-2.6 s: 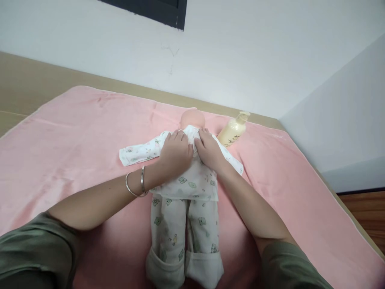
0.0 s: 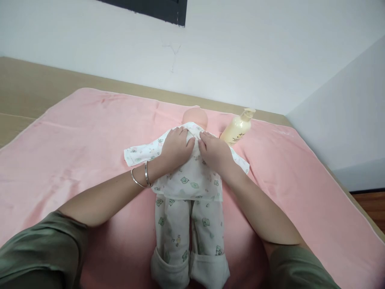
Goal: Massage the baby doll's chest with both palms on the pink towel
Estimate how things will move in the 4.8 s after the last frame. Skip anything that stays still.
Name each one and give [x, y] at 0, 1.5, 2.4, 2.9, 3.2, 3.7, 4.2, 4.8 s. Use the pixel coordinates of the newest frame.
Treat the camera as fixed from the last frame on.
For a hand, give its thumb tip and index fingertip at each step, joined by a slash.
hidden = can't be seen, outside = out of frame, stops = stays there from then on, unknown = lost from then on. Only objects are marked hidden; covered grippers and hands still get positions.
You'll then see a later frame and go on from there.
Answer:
left hand: [190, 137]/[190, 141] [190, 138]/[189, 130] [196, 149]/[196, 138] [189, 139]/[190, 140] [195, 151]/[198, 144] [192, 143]/[192, 140] [188, 136]/[189, 139] [189, 137]/[188, 132]
right hand: [200, 140]/[197, 137] [197, 139]/[196, 129] [201, 137]/[199, 134] [198, 144]/[197, 142] [202, 139]/[201, 137] [198, 141]/[198, 142] [195, 145]/[195, 144] [195, 140]/[196, 130]

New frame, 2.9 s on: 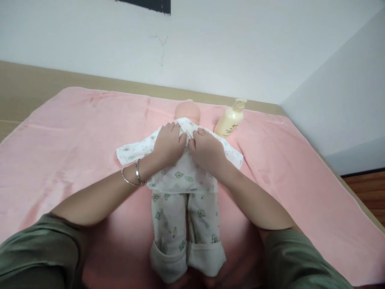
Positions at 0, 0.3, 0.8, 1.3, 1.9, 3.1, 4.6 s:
left hand: [182, 133]/[183, 134] [189, 145]/[191, 137] [185, 136]/[186, 133] [181, 130]/[182, 133] [182, 131]/[181, 126] [182, 132]/[184, 130] [187, 140]/[187, 128]
right hand: [191, 137]/[191, 136] [195, 132]/[195, 131] [191, 134]/[191, 136] [188, 139]/[188, 137] [189, 134]/[189, 123] [189, 132]/[189, 122] [194, 132]/[191, 127]

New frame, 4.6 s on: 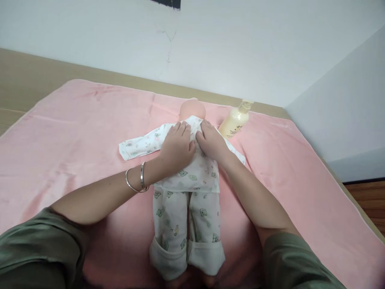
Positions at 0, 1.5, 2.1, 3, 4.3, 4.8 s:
left hand: [191, 139]/[191, 126] [186, 132]/[187, 123] [186, 132]/[186, 122] [183, 130]/[188, 124] [191, 112]/[195, 113] [237, 87]/[242, 92]
right hand: [198, 131]/[195, 126] [195, 132]/[198, 119] [194, 133]/[198, 120] [194, 134]/[192, 117] [235, 127]/[225, 103] [244, 101]/[237, 97]

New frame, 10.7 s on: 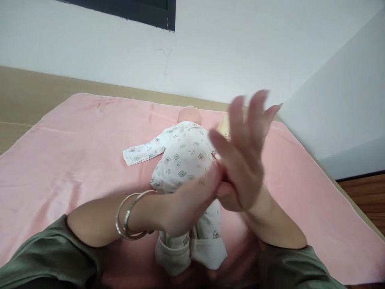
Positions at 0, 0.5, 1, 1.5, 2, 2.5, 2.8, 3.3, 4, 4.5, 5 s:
left hand: [221, 152]/[254, 150] [186, 129]/[190, 121] [182, 137]/[185, 129] [182, 136]/[185, 130] [181, 137]/[183, 129] [180, 136]/[184, 130] [180, 136]/[184, 130] [183, 139]/[183, 128] [181, 135]/[183, 124] [184, 134]/[184, 131] [187, 142]/[190, 137]
right hand: [213, 184]/[189, 128] [194, 136]/[189, 122] [191, 136]/[186, 126] [187, 141]/[182, 129] [189, 141]/[187, 128] [188, 142]/[185, 130] [189, 145]/[190, 131] [192, 140]/[192, 128] [185, 148]/[181, 135] [190, 143]/[195, 131] [193, 138]/[197, 131]

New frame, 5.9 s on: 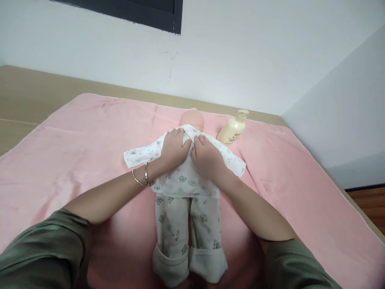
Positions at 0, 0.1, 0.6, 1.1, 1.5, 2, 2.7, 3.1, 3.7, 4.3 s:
left hand: [187, 138]/[188, 138] [190, 143]/[191, 139] [186, 137]/[187, 135] [186, 138]/[186, 132] [189, 146]/[188, 134] [185, 140]/[187, 137] [188, 144]/[189, 139] [185, 138]/[187, 136] [188, 144]/[189, 134] [189, 147]/[193, 137]
right hand: [194, 146]/[191, 139] [196, 142]/[193, 138] [192, 149]/[190, 138] [193, 142]/[196, 129] [192, 141]/[195, 127] [190, 148]/[190, 136] [194, 140]/[196, 132] [190, 150]/[192, 137] [196, 140]/[199, 133] [197, 139]/[201, 130]

